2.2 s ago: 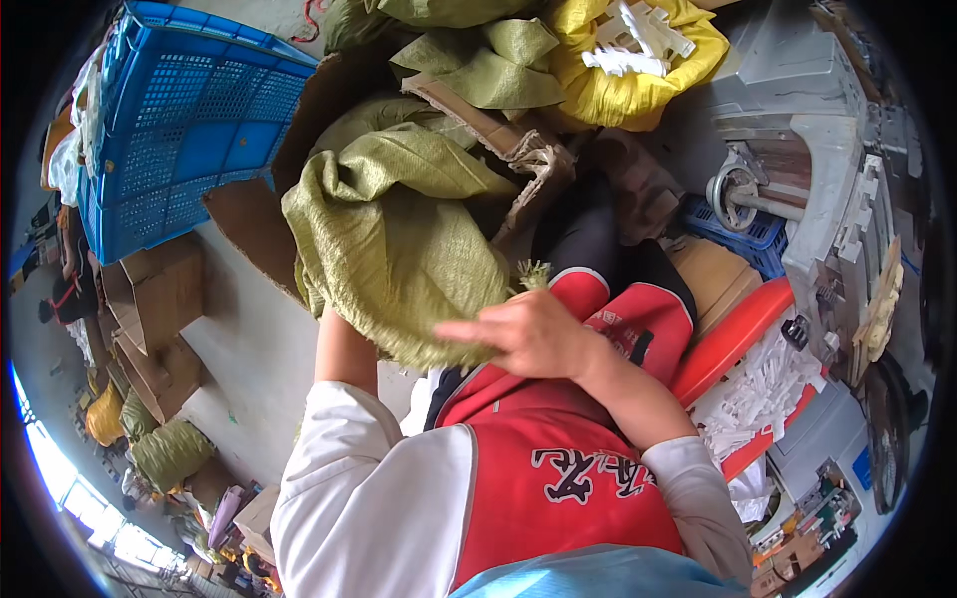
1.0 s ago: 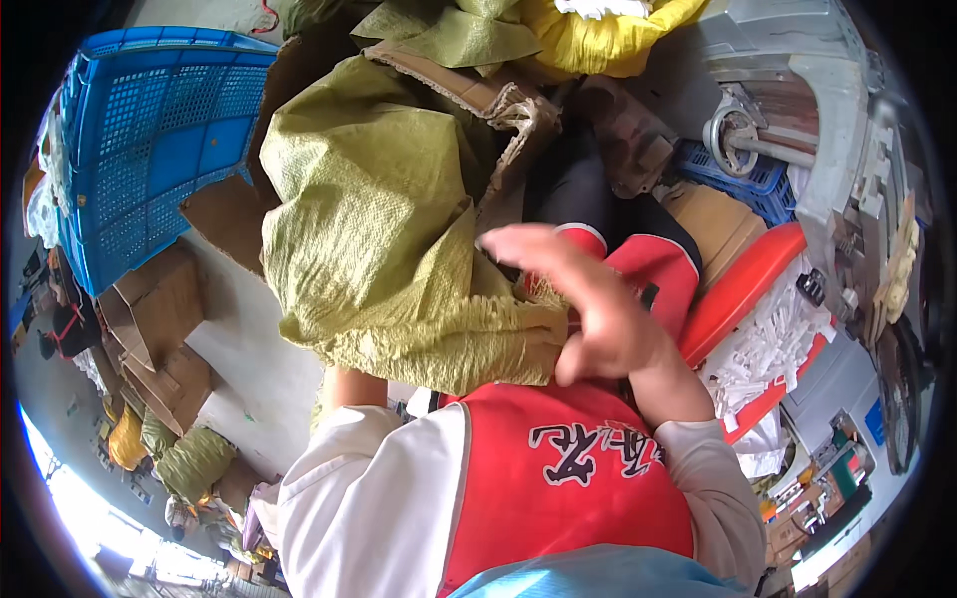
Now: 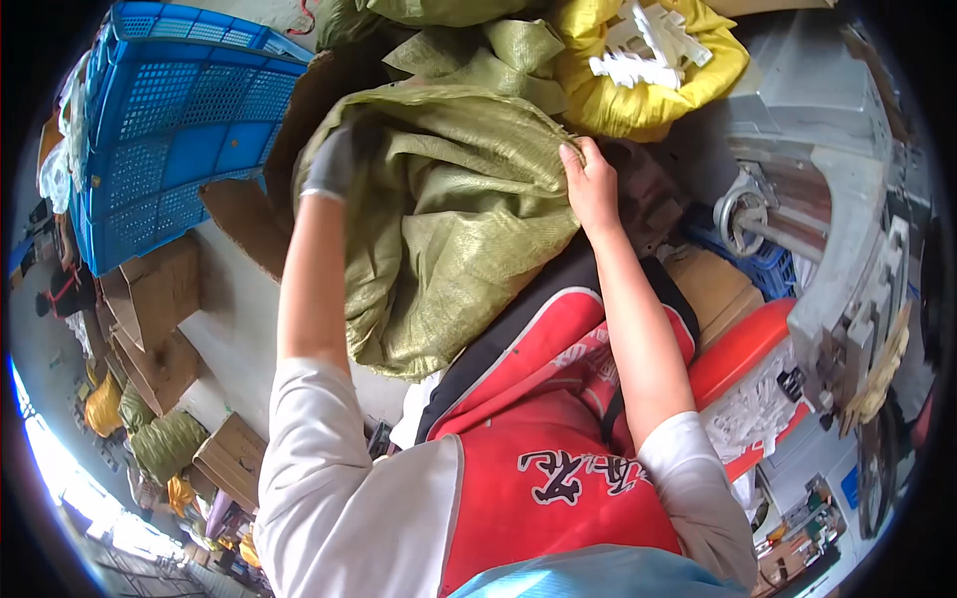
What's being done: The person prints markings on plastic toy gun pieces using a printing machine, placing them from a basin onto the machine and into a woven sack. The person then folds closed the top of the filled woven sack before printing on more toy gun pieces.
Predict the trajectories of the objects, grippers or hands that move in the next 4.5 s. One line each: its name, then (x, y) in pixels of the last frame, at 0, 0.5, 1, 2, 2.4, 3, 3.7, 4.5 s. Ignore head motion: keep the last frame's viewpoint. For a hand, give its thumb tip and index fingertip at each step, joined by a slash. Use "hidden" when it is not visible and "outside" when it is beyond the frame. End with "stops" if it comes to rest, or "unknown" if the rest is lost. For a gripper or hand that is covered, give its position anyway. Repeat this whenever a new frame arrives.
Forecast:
green woven sack: (441, 224) (467, 203) (468, 212) (459, 211) (446, 223) (461, 183) (450, 196) (453, 193)
left hand: (360, 137)/(367, 120) (389, 83)/(407, 82) (400, 102)/(409, 104) (392, 105)/(400, 99) (438, 108)/(427, 82) (395, 177)/(390, 163) (402, 186)/(400, 174) (416, 141)/(411, 130)
right hand: (560, 151)/(566, 149) (552, 142)/(565, 142) (563, 150)/(572, 156) (508, 117)/(515, 107) (454, 120)/(466, 111) (514, 64)/(535, 55) (516, 81)/(514, 55) (513, 76)/(517, 51)

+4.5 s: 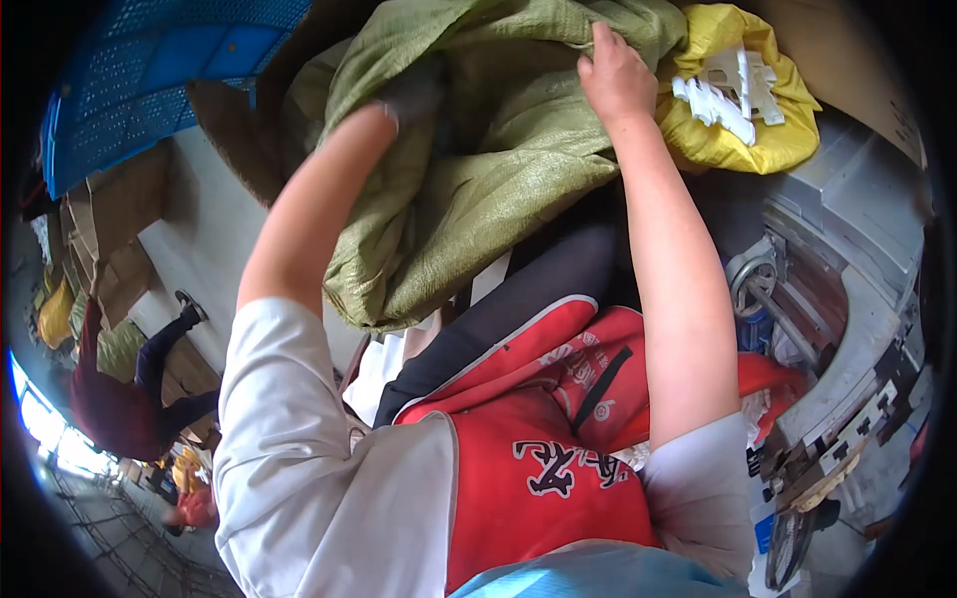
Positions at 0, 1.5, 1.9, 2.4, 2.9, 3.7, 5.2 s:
green woven sack: (471, 157) (459, 189) (479, 245) stops
white plastic toy gun piece: hidden hidden hidden (703, 471) (824, 483) stops
left hand: (443, 87)/(440, 73) (406, 250)/(415, 237) (453, 289)/(463, 273) (502, 316)/(508, 304) (487, 319)/(496, 303) (503, 294)/(506, 276) (593, 469)/(621, 447)
right hand: (583, 56)/(597, 32) (609, 430)/(619, 425) (622, 411)/(633, 399) (683, 466)/(704, 475) (799, 470)/(828, 475) (626, 442)/(633, 443) (608, 492)/(623, 474)

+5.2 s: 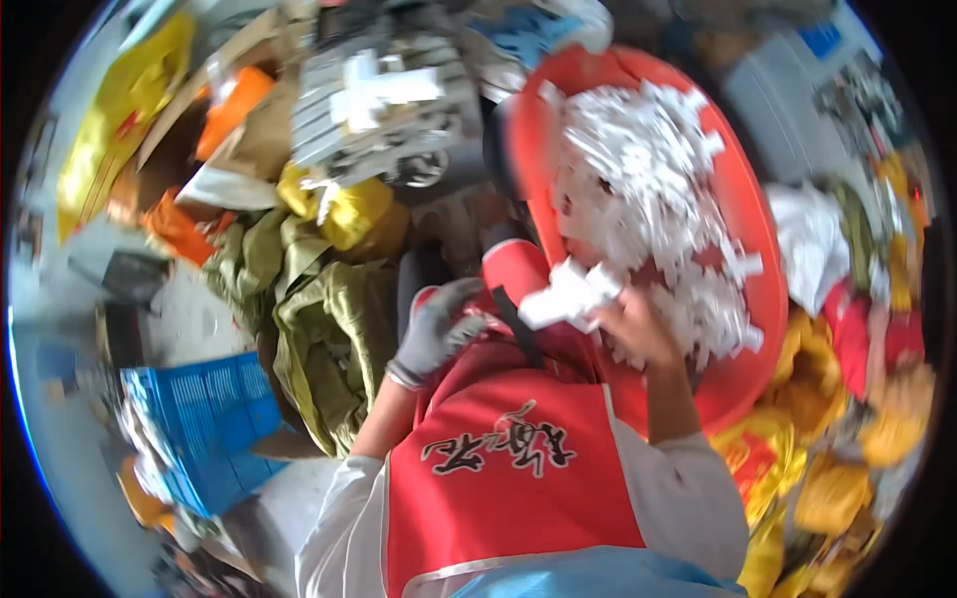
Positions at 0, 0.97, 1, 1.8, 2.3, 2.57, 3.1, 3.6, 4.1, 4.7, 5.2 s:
white plastic toy gun piece: (377, 90) (377, 90) (377, 90) (377, 90) (377, 90) (375, 80) (289, 255) (308, 336) (315, 339) hidden hidden
white plastic toy gun piece: (571, 296) (478, 260) (487, 260) (536, 213) (559, 191) (565, 123) (370, 90) (383, 93) stops
white plastic toy gun piece: hidden hidden hidden hidden hidden hidden hidden (606, 225) (602, 225) (618, 208) (587, 207)
left hand: (479, 324)/(477, 292) (479, 312)/(477, 280) (476, 313)/(474, 286) (329, 227)/(327, 212) (351, 125)/(344, 98) (348, 116)/(336, 95) (288, 291)/(282, 284) (302, 362)/(297, 361) (341, 345)/(337, 340) (310, 270)/(308, 260) (311, 158)/(307, 143)
right hand: (590, 307)/(583, 284) (502, 297)/(500, 248) (505, 292)/(504, 248) (551, 241)/(543, 219) (575, 226)/(572, 194) (575, 156)/(572, 126) (413, 101)/(384, 77) (615, 245)/(618, 233) (606, 250)/(614, 228) (632, 222)/(619, 216) (605, 232)/(595, 217)

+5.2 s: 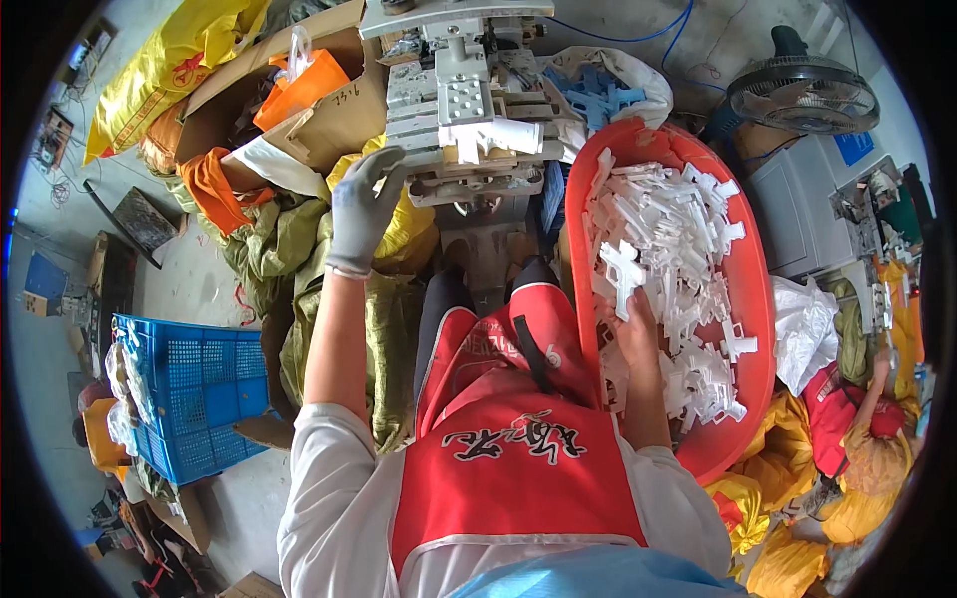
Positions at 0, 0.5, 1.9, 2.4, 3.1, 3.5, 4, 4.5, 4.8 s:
white plastic toy gun piece: (622, 274) (636, 228) (485, 131) (485, 131) (485, 131) (485, 131) (478, 116) (327, 266) (329, 328)
white plastic toy gun piece: hidden hidden (605, 286) (550, 327) (537, 286) (602, 262) (622, 180) (476, 126) (480, 126)
left hand: (399, 170)/(397, 154) (449, 141)/(444, 121) (356, 319)/(355, 310) (505, 325)/(512, 304) (510, 293)/(520, 277) (412, 174)/(407, 152) (436, 138)/(429, 116) (313, 299)/(309, 292) (300, 347)/(296, 342)
right hand: (632, 298)/(624, 282) (642, 265)/(638, 237) (625, 306)/(618, 276) (590, 310)/(576, 281) (551, 327)/(563, 294) (624, 295)/(609, 271) (628, 226)/(630, 197) (509, 144)/(495, 119) (617, 211)/(614, 198)

